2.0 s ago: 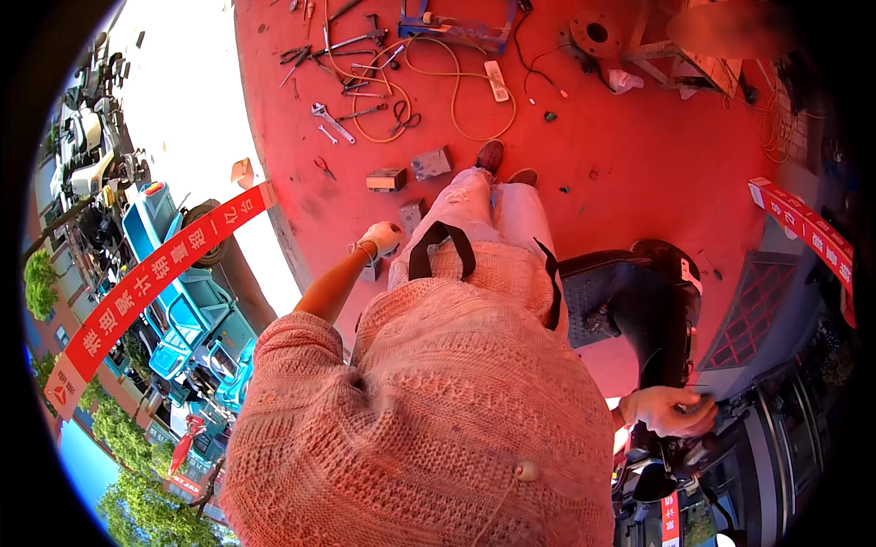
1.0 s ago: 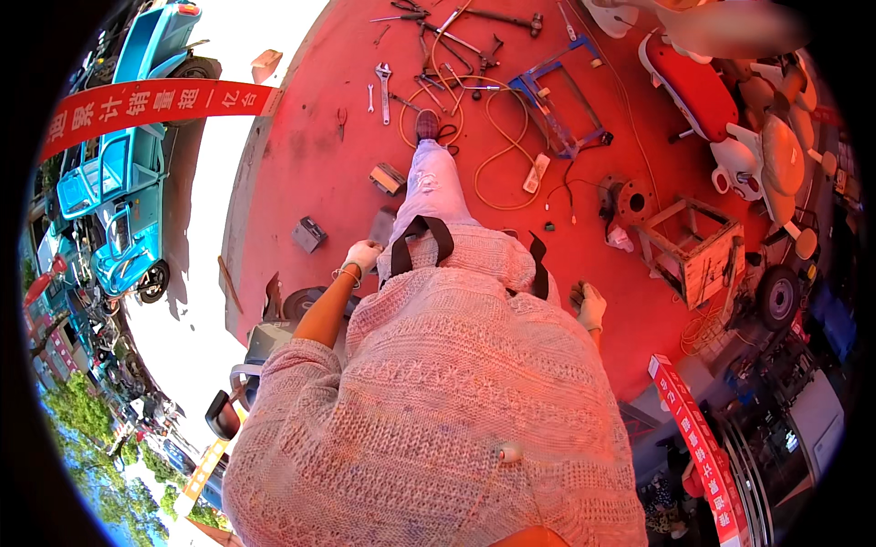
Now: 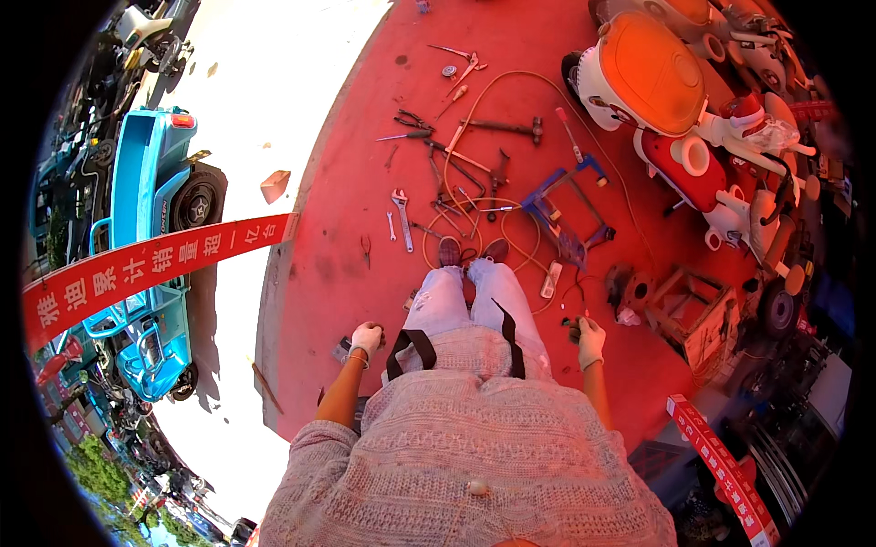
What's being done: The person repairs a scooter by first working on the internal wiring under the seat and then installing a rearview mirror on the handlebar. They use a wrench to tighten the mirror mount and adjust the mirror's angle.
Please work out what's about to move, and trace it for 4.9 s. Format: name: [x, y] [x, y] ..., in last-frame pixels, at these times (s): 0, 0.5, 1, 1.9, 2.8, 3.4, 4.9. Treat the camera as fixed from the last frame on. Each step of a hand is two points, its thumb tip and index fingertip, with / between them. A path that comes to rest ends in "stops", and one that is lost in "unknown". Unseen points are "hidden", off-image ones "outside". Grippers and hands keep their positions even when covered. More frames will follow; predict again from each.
left hand: [378, 328]/[384, 327] [391, 298]/[394, 301] [389, 260]/[386, 270] [358, 209]/[363, 210] outside outside [435, 56]/[430, 54]
right hand: [582, 318]/[577, 318] [585, 361]/[578, 361] [547, 377]/[543, 375] [587, 217]/[580, 218] outside outside [229, 151]/[259, 142]

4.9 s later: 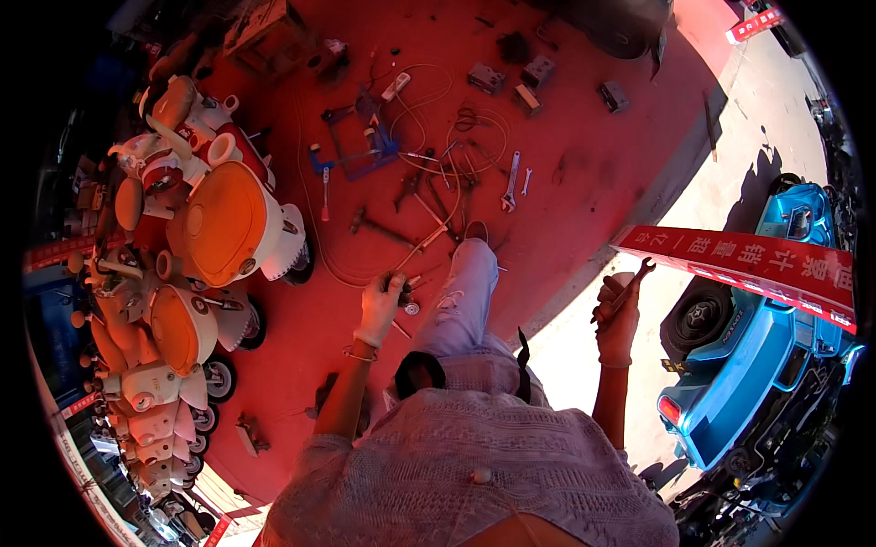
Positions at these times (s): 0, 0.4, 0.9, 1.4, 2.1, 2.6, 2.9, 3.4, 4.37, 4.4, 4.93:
steel open-end wrench: [627, 290] [637, 122] outside outside outside outside outside hidden hidden hidden hidden
left hand: [398, 274]/[404, 283] [390, 77]/[392, 81] outside unknown
right hand: [639, 281]/[606, 279] [645, 121]/[624, 125] outside outside outside unknown

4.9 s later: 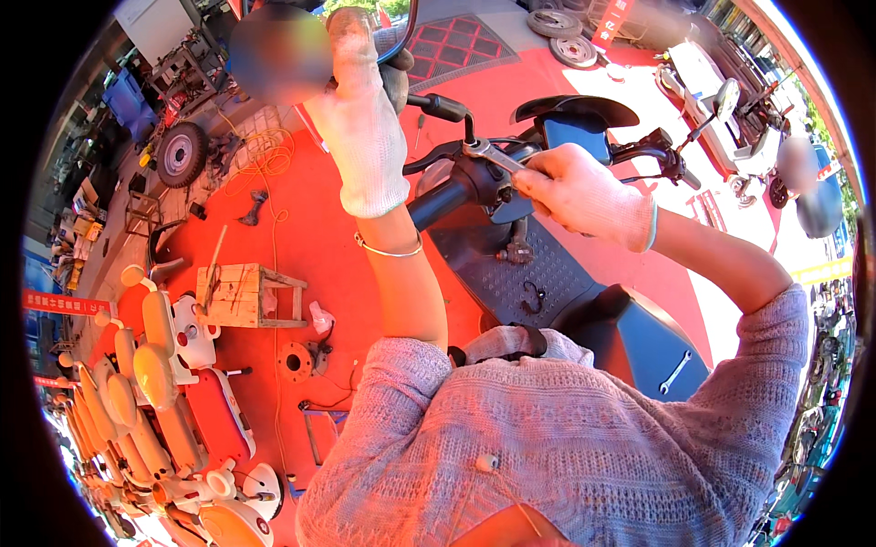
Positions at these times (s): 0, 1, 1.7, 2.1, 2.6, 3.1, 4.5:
black rearview mirror on a stem: [335, 30] [319, 37] [325, 46] [396, 44] [337, 39] [332, 44] [359, 30]
steel open-end wrench: [515, 167] [517, 136] [504, 143] [514, 155] [558, 131] [504, 132] [516, 147]
left hand: [351, 23]/[363, 16] [326, 22]/[374, 22] [381, 24]/[364, 21] [414, 18]/outside [367, 23]/[367, 31] [323, 33]/[356, 52] [405, 24]/[381, 10]
right hand: [518, 182]/[535, 207] [527, 142]/[541, 146] [505, 141]/[527, 147] [511, 156]/[543, 182] [556, 140]/[576, 145] [506, 138]/[522, 135] [505, 151]/[535, 153]

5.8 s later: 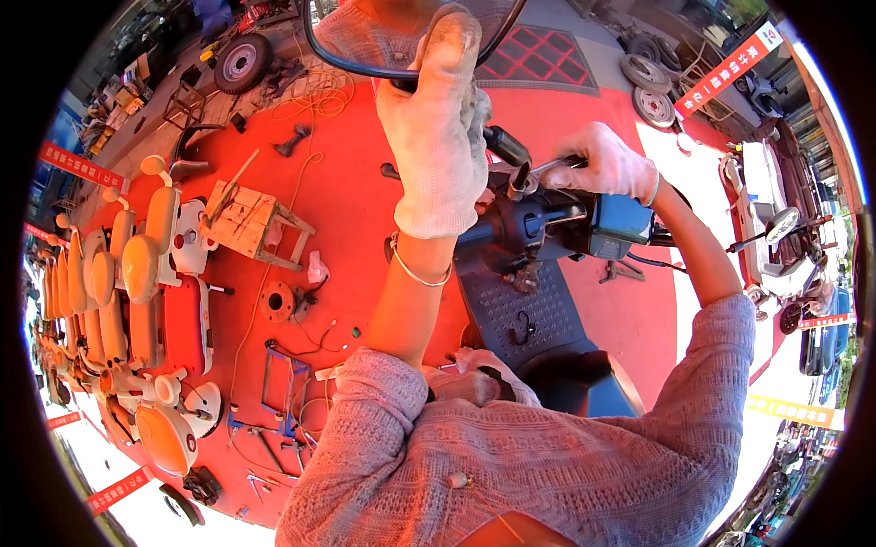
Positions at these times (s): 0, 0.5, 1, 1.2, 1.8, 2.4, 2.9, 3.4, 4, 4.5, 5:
black rearview mirror on a stem: [408, 27] [400, 41] [412, 27] [413, 37] [469, 107] [470, 135] [394, 98] stops
left hand: [447, 29]/[466, 39] [450, 27]/[420, 3] [432, 8]/[440, 4] outside [459, 10]/[431, 18] [443, 20]/[432, 30] [475, 254]/[468, 210] [472, 220]/[466, 214] [476, 193]/[470, 188] [474, 202]/[469, 193] [517, 161]/[492, 120]
right hand: [548, 181]/[565, 173] [545, 183]/[545, 176] [564, 175]/[571, 157] [566, 173]/[572, 159] [548, 178]/[584, 162] [553, 191]/[592, 187] [565, 184]/[573, 177] [556, 180]/[576, 169] [554, 164]/[582, 166] [545, 173]/[582, 179] [582, 163]/[596, 156]

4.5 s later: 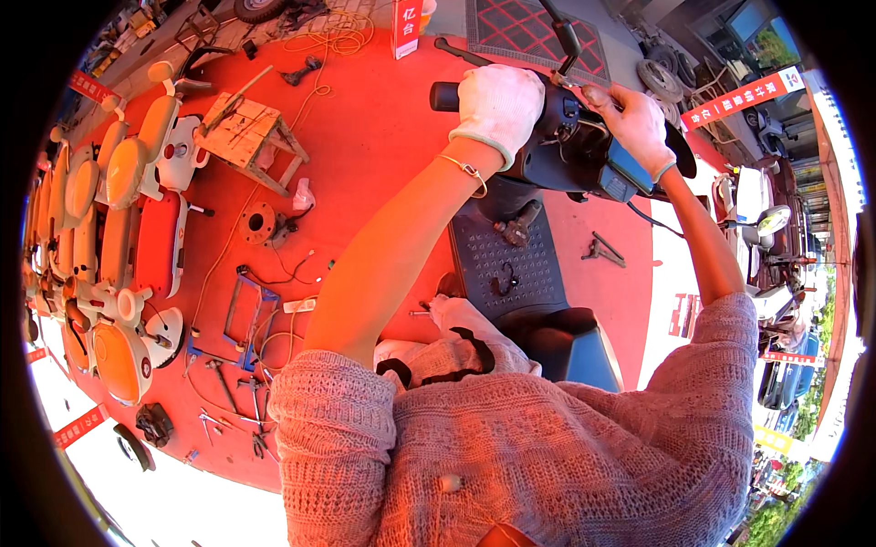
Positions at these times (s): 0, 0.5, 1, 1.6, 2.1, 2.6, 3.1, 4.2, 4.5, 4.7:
black rearview mirror on a stem: [546, 4] [546, 4] outside outside outside outside outside [793, 82] stops
black rearview mirror on a stem: [773, 220] [773, 220] [773, 220] [773, 220] [773, 220] [773, 220] [773, 220] [749, 282] [747, 290] [747, 291]
steel open-end wrench: [586, 93] [604, 90] [685, 146] [637, 367] [617, 381] [692, 302] [704, 268] [680, 311] stops
left hand: [517, 101]/[513, 93] [578, 53]/[556, 28] [573, 19]/[572, 20] [594, 59]/[575, 72] [574, 51]/[553, 65] [532, 61]/[494, 41] [523, 21]/[499, 5] [745, 293]/[737, 281] [747, 297]/[739, 293] [744, 298]/[738, 294]
right hand: [585, 91]/[612, 112] [615, 98]/[627, 96] [676, 145]/[663, 174] [628, 359]/[609, 368] [611, 371]/[594, 380] [688, 297]/[675, 293] [703, 261]/[687, 268] [678, 305]/[663, 305] stops

